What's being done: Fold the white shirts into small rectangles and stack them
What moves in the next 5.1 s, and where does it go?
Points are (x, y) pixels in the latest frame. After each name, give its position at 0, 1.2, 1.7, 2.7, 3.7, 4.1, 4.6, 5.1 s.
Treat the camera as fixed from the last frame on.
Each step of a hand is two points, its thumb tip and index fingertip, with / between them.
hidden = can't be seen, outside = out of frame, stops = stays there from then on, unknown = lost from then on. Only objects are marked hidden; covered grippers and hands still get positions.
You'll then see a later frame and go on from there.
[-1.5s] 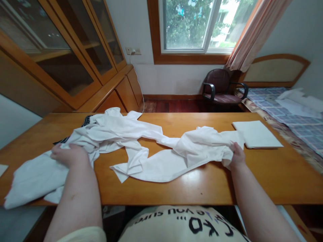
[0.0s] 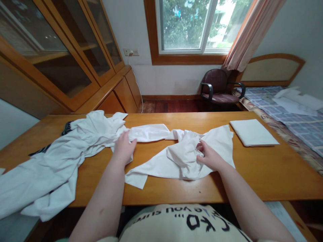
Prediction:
white collared shirt: (189, 155) (192, 157) (194, 155) (193, 150) (184, 161) (184, 159) (184, 157) (185, 152)
left hand: (136, 140)/(129, 131) (172, 157)/(175, 146) (178, 164)/(178, 165) (170, 149)/(171, 146) (141, 135)/(141, 130) (172, 152)/(167, 142) (169, 148)/(164, 136) (166, 143)/(162, 132)
right hand: (198, 156)/(195, 143) (202, 144)/(201, 138) (211, 140)/(212, 140) (214, 137)/(211, 137) (206, 144)/(205, 149) (194, 143)/(192, 133) (213, 134)/(213, 135) (225, 137)/(225, 135)

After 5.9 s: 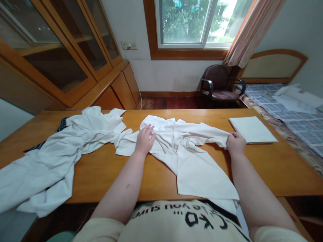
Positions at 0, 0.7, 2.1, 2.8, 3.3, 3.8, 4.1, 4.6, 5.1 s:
white collared shirt: (183, 147) (183, 145) (184, 143) (181, 142) (182, 144) (176, 140) (175, 140) stops
left hand: (153, 133)/(153, 126) (143, 133)/(141, 128) (161, 141)/(163, 132) (169, 159)/(175, 147) (163, 148)/(164, 148) (146, 132)/(144, 136) (146, 137)/(145, 136) (167, 151)/(171, 143) (159, 139)/(160, 140)
right hand: (229, 137)/(227, 136) (224, 134)/(227, 133) (218, 136)/(218, 131) (185, 158)/(181, 151) (205, 138)/(203, 137) (208, 135)/(208, 137) (203, 139)/(205, 142) (196, 142)/(198, 129) (205, 139)/(207, 139)

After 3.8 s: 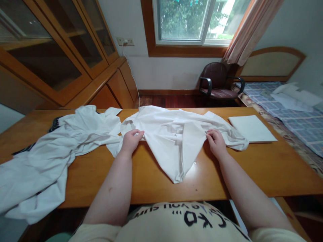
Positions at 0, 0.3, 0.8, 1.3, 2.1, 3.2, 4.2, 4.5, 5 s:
white collared shirt: (174, 140) (173, 140) (174, 141) (174, 143) (173, 143) (172, 152) (173, 154) (172, 156) (172, 158)
left hand: (143, 132)/(141, 137) (144, 137)/(142, 137) (165, 152)/(169, 143) (156, 139)/(158, 141) (147, 146)/(140, 152) (143, 145)/(142, 142) (154, 153)/(154, 142) (159, 141)/(156, 139) (170, 134)/(167, 124)
right hand: (208, 135)/(207, 136) (202, 139)/(204, 141) (195, 142)/(197, 129) (204, 139)/(206, 139) (217, 142)/(216, 147) (206, 144)/(212, 151) (204, 135)/(209, 132) (186, 137)/(189, 127) (184, 143)/(189, 135)

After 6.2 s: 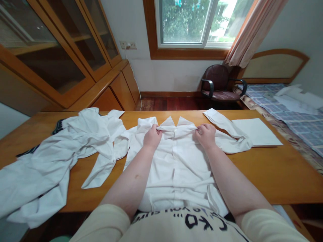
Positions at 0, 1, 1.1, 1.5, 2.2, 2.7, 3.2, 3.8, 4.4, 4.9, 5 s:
white collared shirt: (175, 163) (174, 163) (174, 162) (174, 162) (174, 162) (173, 161) (173, 159) (169, 155) stops
left hand: (160, 131)/(159, 127) (166, 134)/(159, 126) (167, 134)/(159, 123) (166, 133)/(159, 124) (165, 130)/(163, 122) (164, 129)/(163, 121) (170, 135)/(163, 126) (163, 125)/(161, 121) (168, 129)/(165, 122) (184, 152)/(187, 150) (193, 166)/(197, 162)
right hand: (198, 130)/(197, 130) (190, 134)/(196, 126) (191, 133)/(196, 126) (188, 134)/(194, 124) (189, 133)/(192, 126) (186, 133)/(191, 123) (186, 128)/(190, 121) (183, 135)/(187, 126) (183, 129)/(187, 122) stops

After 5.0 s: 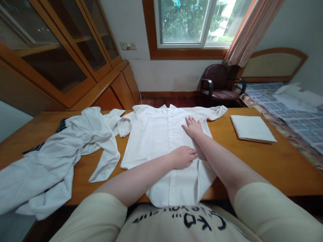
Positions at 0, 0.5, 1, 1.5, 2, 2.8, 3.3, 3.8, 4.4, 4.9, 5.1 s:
white collared shirt: (168, 151) (169, 153) (169, 154) (169, 155) (169, 155) (170, 154) (169, 156) (169, 160) stops
left hand: (193, 162)/(196, 158) (203, 180)/(208, 171) (161, 169)/(167, 155) (137, 179)/(129, 184) (209, 193)/(214, 184) (164, 129)/(163, 122) (161, 137)/(159, 128) (161, 144)/(158, 134) (164, 144)/(162, 136) (169, 139)/(167, 129) (167, 137)/(165, 129)

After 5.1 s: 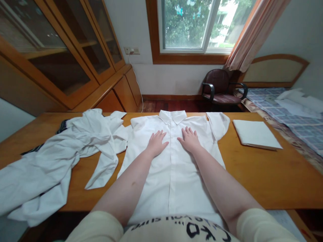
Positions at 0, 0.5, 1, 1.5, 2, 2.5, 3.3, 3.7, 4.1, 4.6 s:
left hand: (167, 140)/(166, 132) (122, 136)/(119, 138) (135, 128)/(131, 128) (157, 141)/(154, 148) (143, 132)/(140, 129) (150, 134)/(149, 133) (144, 135)/(143, 132) (145, 137)/(141, 135) (143, 136)/(142, 136) (143, 151)/(144, 135)

